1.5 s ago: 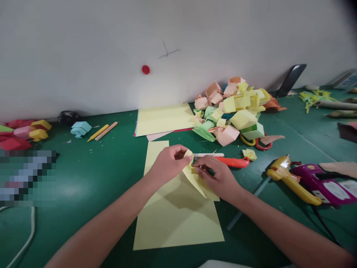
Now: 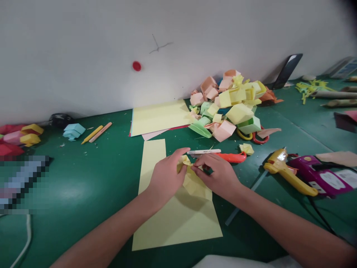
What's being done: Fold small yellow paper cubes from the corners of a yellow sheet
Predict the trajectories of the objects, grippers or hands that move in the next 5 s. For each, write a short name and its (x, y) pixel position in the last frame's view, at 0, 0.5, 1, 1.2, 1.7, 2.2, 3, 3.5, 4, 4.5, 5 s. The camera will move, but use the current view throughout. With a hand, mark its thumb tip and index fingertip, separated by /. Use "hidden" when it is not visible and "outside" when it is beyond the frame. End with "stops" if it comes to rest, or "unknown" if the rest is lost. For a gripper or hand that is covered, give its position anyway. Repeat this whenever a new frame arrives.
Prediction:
small folded yellow paper piece (origami cube): (194, 177) (195, 178) (195, 178) (196, 180) (197, 177) (196, 183) (195, 189) (197, 190) (194, 192) stops
L-shaped cut yellow paper sheet: (173, 205) (173, 205) (173, 205) (171, 206) (170, 206) (170, 206) (169, 208) (169, 209) (168, 209) stops
left hand: (183, 164)/(188, 149) (191, 170)/(192, 151) (188, 167)/(187, 164) (187, 166)/(187, 165) (185, 166)/(182, 169) (187, 170)/(188, 172) (189, 173)/(186, 173) (190, 174)/(185, 177) (184, 175)/(188, 175) (190, 177)/(188, 176) (186, 174)/(186, 177)
right hand: (195, 166)/(196, 169) (195, 166)/(198, 169) (196, 165)/(196, 167) (195, 167)/(194, 168) (198, 164)/(205, 169) (196, 168)/(195, 170) (195, 175)/(192, 174) (197, 174)/(194, 174) (198, 176)/(195, 174) (200, 179)/(195, 176) (195, 176)/(189, 170)

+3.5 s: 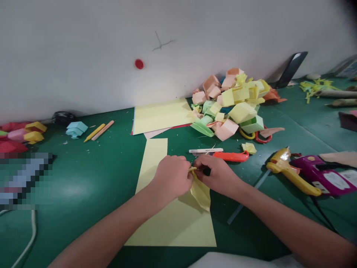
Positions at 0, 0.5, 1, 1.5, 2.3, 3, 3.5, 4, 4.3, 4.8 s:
small folded yellow paper piece (origami cube): (199, 188) (196, 190) (196, 190) (194, 191) (201, 185) (200, 189) (200, 190) (202, 189) (202, 187) (201, 178)
left hand: (192, 173)/(186, 176) (186, 174)/(190, 174) (192, 176)/(190, 174) (188, 172)/(188, 175) (192, 168)/(200, 165) (197, 172)/(202, 174) (195, 171)/(199, 173) (190, 169)/(196, 166) (188, 166)/(192, 166) (186, 163)/(190, 156)
right hand: (199, 173)/(196, 173) (200, 174)/(196, 173) (201, 178)/(197, 175) (197, 175)/(191, 168) (200, 168)/(190, 156) (199, 174)/(187, 161) (197, 181)/(186, 162) (196, 172)/(185, 166) (195, 168)/(185, 168) (195, 165)/(185, 164)

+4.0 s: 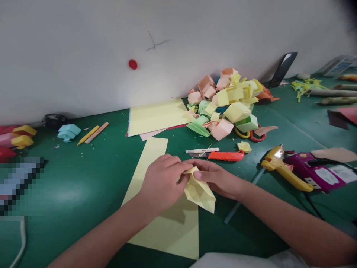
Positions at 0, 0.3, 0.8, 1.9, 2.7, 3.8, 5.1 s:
small folded yellow paper piece (origami cube): (199, 190) (199, 187) (197, 179) (187, 161) (190, 168) (188, 170) (188, 171)
left hand: (186, 170)/(193, 167) (185, 167)/(189, 167) (183, 164)/(186, 157) (181, 167)/(173, 175) (179, 160)/(174, 171) (185, 164)/(182, 165) (183, 166)/(185, 168)
right hand: (193, 173)/(182, 167) (192, 169)/(181, 169) (192, 166)/(182, 166) (187, 179)/(197, 159) (195, 162)/(193, 160) (196, 168)/(189, 168) (194, 169)/(193, 170)

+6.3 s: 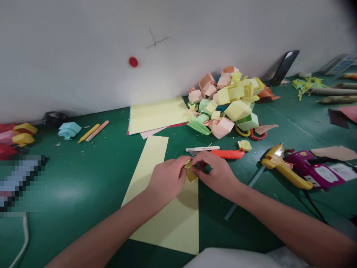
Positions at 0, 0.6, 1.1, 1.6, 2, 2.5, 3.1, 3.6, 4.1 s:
left hand: (182, 167)/(190, 162) (186, 172)/(189, 161) (184, 172)/(187, 166) (185, 169)/(186, 168) (185, 169)/(185, 172) (187, 168)/(183, 175) (183, 175)/(177, 176) (186, 172)/(186, 176) (186, 177)/(184, 167)
right hand: (194, 168)/(193, 166) (194, 167)/(193, 166) (200, 171)/(195, 170) (193, 171)/(196, 174) (194, 171)/(198, 173) (195, 171)/(195, 173) (195, 167)/(199, 170) (196, 170)/(197, 171) (196, 178)/(194, 178)

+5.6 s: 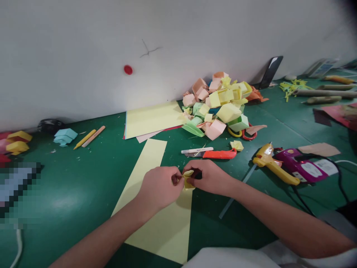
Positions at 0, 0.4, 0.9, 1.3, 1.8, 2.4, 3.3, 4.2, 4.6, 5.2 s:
left hand: (182, 179)/(179, 182) (181, 178)/(177, 181) (182, 179)/(178, 182) (181, 179)/(178, 182) (181, 176)/(178, 182) (180, 180)/(182, 180) (186, 183)/(183, 183) (180, 176)/(180, 177) (181, 170)/(189, 167) (181, 170)/(186, 172)
right hand: (191, 180)/(184, 177) (192, 179)/(183, 178) (190, 179)/(181, 176) (191, 179)/(182, 176) (192, 176)/(190, 177) (196, 179)/(190, 178) (193, 182)/(186, 179) (188, 177)/(184, 173) (188, 174)/(180, 163) (187, 180)/(179, 168)

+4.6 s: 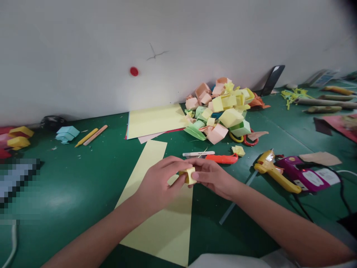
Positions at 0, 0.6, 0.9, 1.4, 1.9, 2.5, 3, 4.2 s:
small folded yellow paper piece (origami cube): (189, 176) (188, 181) (189, 183) (187, 184) (187, 188) (193, 175) (194, 177) (187, 190)
left hand: (183, 173)/(191, 170) (183, 173)/(188, 175) (183, 174)/(187, 176) (181, 175)/(187, 175) (182, 179)/(188, 179) (186, 177)/(193, 161) (186, 184)/(198, 165) (182, 185)/(182, 185)
right hand: (190, 177)/(182, 166) (189, 183)/(181, 171) (189, 185)/(182, 173) (190, 188)/(181, 173) (190, 194)/(180, 175) (197, 168)/(184, 167) (196, 166)/(187, 175) (187, 193)/(177, 176)

